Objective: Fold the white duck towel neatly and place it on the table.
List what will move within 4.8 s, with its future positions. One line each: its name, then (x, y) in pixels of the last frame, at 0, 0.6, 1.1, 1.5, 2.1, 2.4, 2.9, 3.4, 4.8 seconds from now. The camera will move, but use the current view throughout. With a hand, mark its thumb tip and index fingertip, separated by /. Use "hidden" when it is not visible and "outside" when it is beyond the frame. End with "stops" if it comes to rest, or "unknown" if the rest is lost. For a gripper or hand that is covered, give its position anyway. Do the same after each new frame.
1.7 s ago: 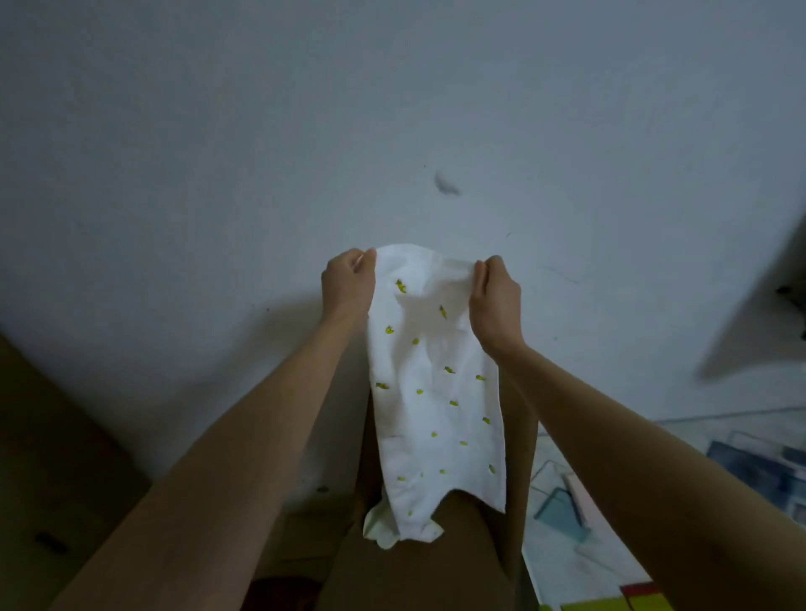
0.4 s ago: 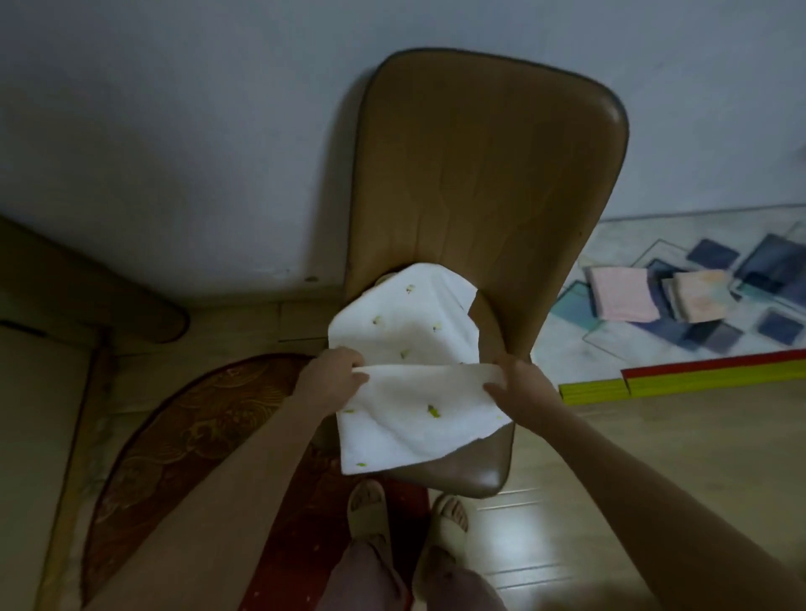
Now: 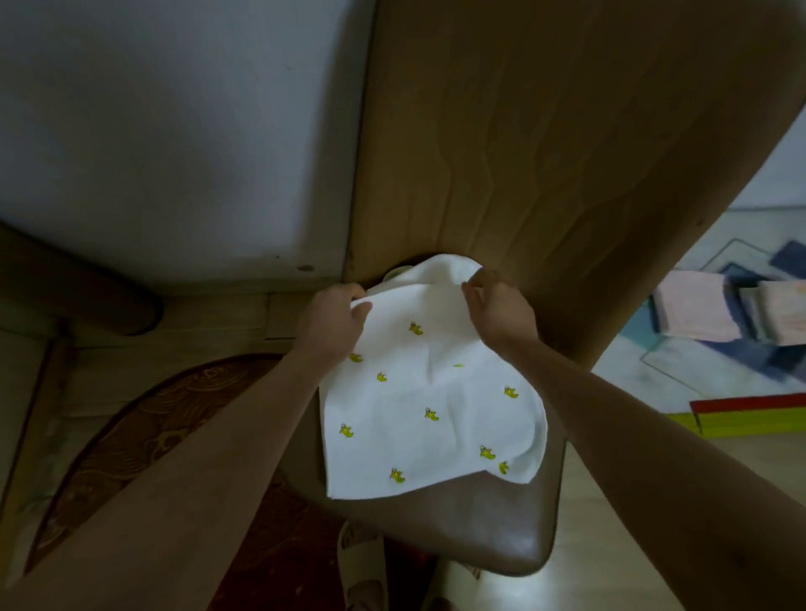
white duck towel: (428, 391) (417, 383) (422, 401) (424, 409) (486, 351) (566, 242) outside hidden outside
left hand: (366, 297)/(366, 305) (392, 273)/(401, 267) (439, 329)/(441, 308) (420, 352)/(426, 340) (401, 249)/(388, 246) (424, 126)/(441, 155) unknown
right hand: (467, 280)/(473, 288) (449, 290)/(443, 284) (465, 329)/(458, 303) (482, 344)/(469, 341) (655, 266)/(637, 267) outside unknown

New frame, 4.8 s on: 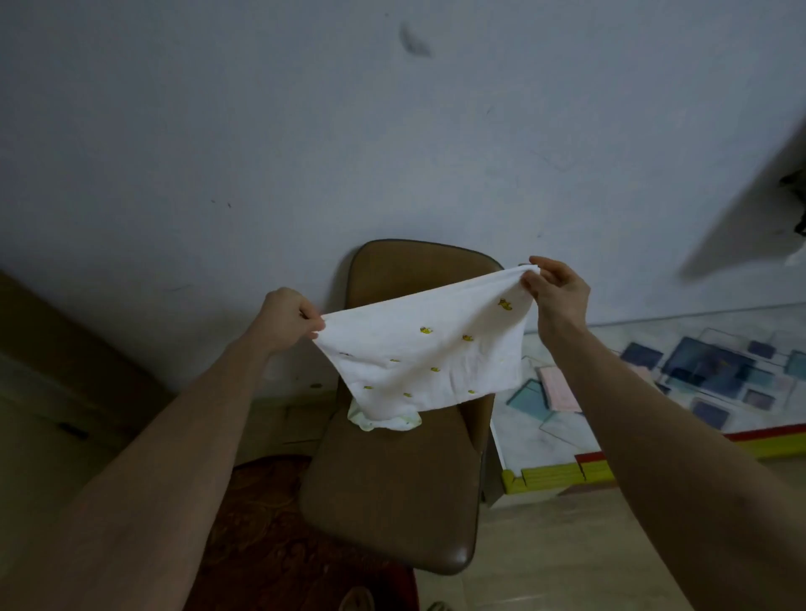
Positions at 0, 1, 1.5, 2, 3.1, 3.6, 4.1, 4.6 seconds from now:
white duck towel: (431, 346) (363, 444) (366, 485) (392, 456) (389, 464) (389, 463) (384, 480) (380, 482)
left hand: (319, 323)/(320, 322) (278, 398)/(279, 396) (307, 420)/(302, 419) (347, 388)/(341, 389) (322, 528)/(358, 514) (347, 528)/(359, 505) (327, 516)/(329, 517) (319, 508)/(320, 507)
right hand: (524, 278)/(529, 263) (489, 440)/(488, 434) (469, 459)/(472, 457) (466, 418)/(468, 414) (415, 551)/(394, 521) (424, 549)/(405, 514) (434, 559)/(431, 561) (437, 553)/(443, 551)

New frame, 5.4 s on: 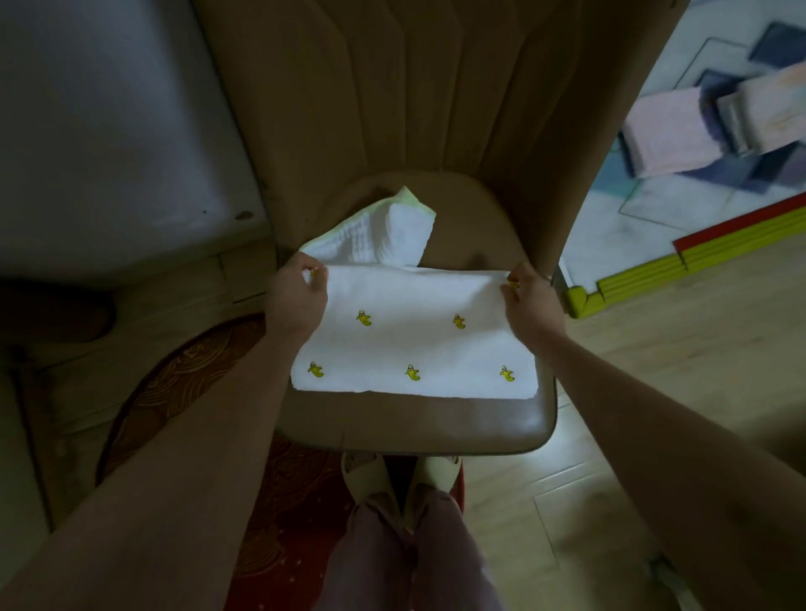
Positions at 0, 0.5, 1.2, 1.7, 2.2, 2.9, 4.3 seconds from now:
white duck towel: (416, 333) (414, 338) (432, 346) (424, 382) (418, 380) (418, 380) (436, 356)
left hand: (319, 266)/(315, 268) (386, 281)/(364, 267) (352, 315)/(361, 303) (349, 427)/(356, 408) (404, 366)/(397, 322) (320, 344)/(321, 349) (408, 295)/(404, 261)
right hand: (510, 285)/(511, 283) (475, 290)/(478, 277) (552, 347)/(544, 331) (495, 433)/(493, 418) (429, 363)/(442, 324) (424, 372)/(437, 333) (448, 300)/(479, 284)

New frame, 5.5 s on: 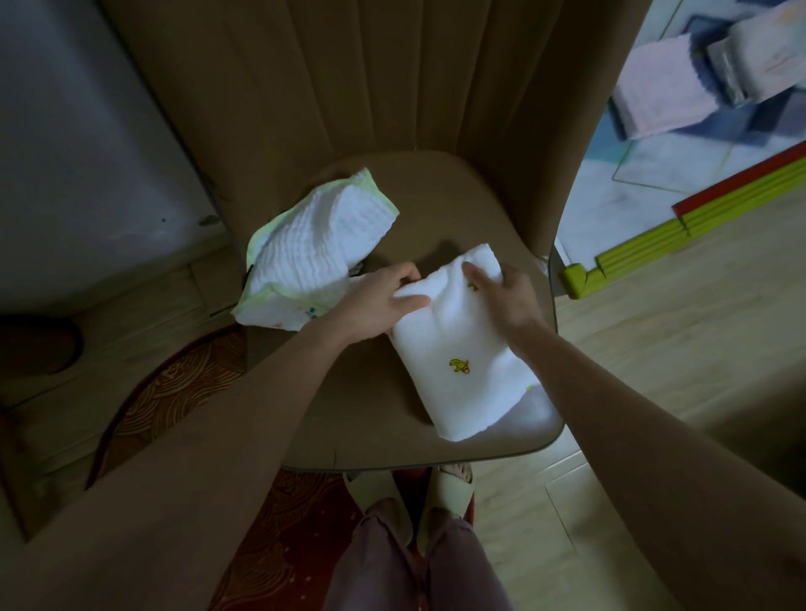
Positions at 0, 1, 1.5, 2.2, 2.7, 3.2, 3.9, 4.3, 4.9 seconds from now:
white duck towel: (462, 343) (468, 295) (470, 294) (483, 335) (450, 370) (445, 353) (551, 270) (745, 167) (596, 155)
left hand: (430, 294)/(421, 290) (458, 398)/(453, 333) (434, 355)/(445, 305) (418, 328)/(419, 346) (403, 306)/(393, 306) (411, 313)/(393, 312) (523, 195)/(491, 202) (734, 170)/(680, 159) (596, 160)/(545, 153)
right hand: (467, 262)/(476, 274) (458, 311)/(459, 269) (507, 345)/(481, 307) (537, 310)/(530, 285) (474, 313)/(484, 300) (469, 284)/(491, 278) (596, 236)/(576, 256) (785, 153)/(770, 161) (649, 162)/(638, 147)

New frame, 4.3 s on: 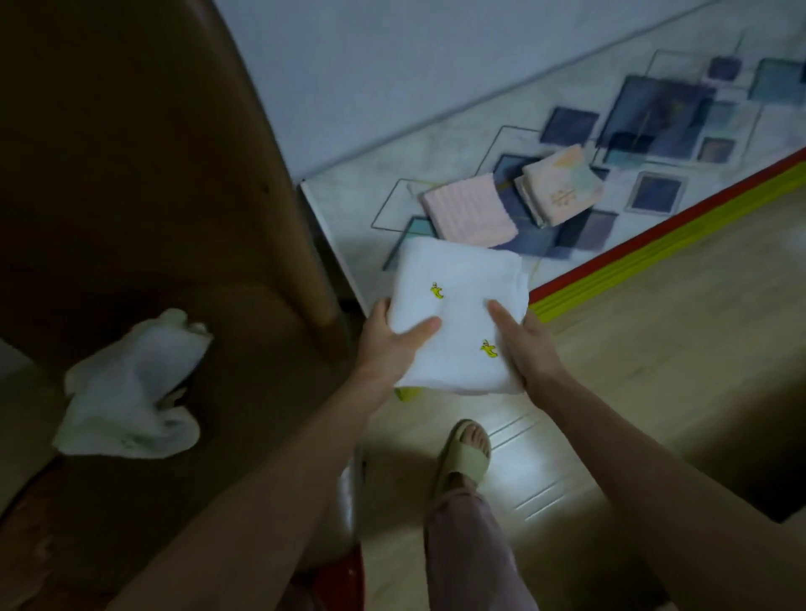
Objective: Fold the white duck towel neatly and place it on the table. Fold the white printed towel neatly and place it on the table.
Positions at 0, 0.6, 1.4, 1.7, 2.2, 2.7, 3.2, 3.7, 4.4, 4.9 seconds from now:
white duck towel: (460, 315) (410, 275) (411, 283) (415, 291) stops
white printed towel with green trim: (132, 388) (132, 388) (132, 388) (132, 388) (132, 388) (142, 389) (170, 372) (39, 426) outside outside
left hand: (440, 321)/(412, 307) (403, 283)/(366, 274) (411, 281)/(383, 254) (407, 341)/(393, 333) (120, 423)/(111, 400) (11, 410)/(20, 374) (83, 456)/(89, 428) outside unknown
right hand: (487, 304)/(486, 307) (454, 281)/(450, 266) (425, 277)/(422, 245) (449, 309)/(443, 292) (189, 363)/(201, 356) (131, 357)/(143, 343) (123, 459)/(129, 428) outside unknown

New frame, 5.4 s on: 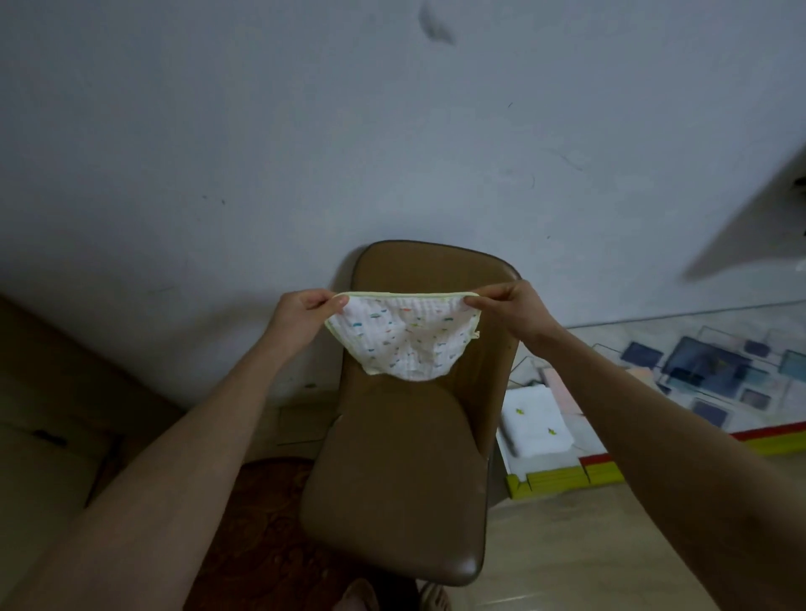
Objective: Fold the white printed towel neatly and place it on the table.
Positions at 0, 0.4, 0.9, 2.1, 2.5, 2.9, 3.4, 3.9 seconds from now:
white printed towel with green trim: (405, 333) (401, 425) (401, 517) (404, 506) (409, 505) (407, 500) (409, 485) (402, 479)
left hand: (343, 300)/(346, 308) (353, 442)/(355, 448) (349, 535)/(351, 534) (370, 429)/(367, 430) (395, 461)/(393, 437) (394, 457)/(388, 433) (387, 437)/(379, 416) (373, 491)/(369, 461)
right hand: (468, 300)/(464, 302) (455, 451)/(455, 462) (454, 546)/(463, 565) (439, 435)/(441, 437) (417, 441)/(419, 434) (421, 427)/(421, 420) (434, 451)/(444, 432) (416, 491)/(424, 465)

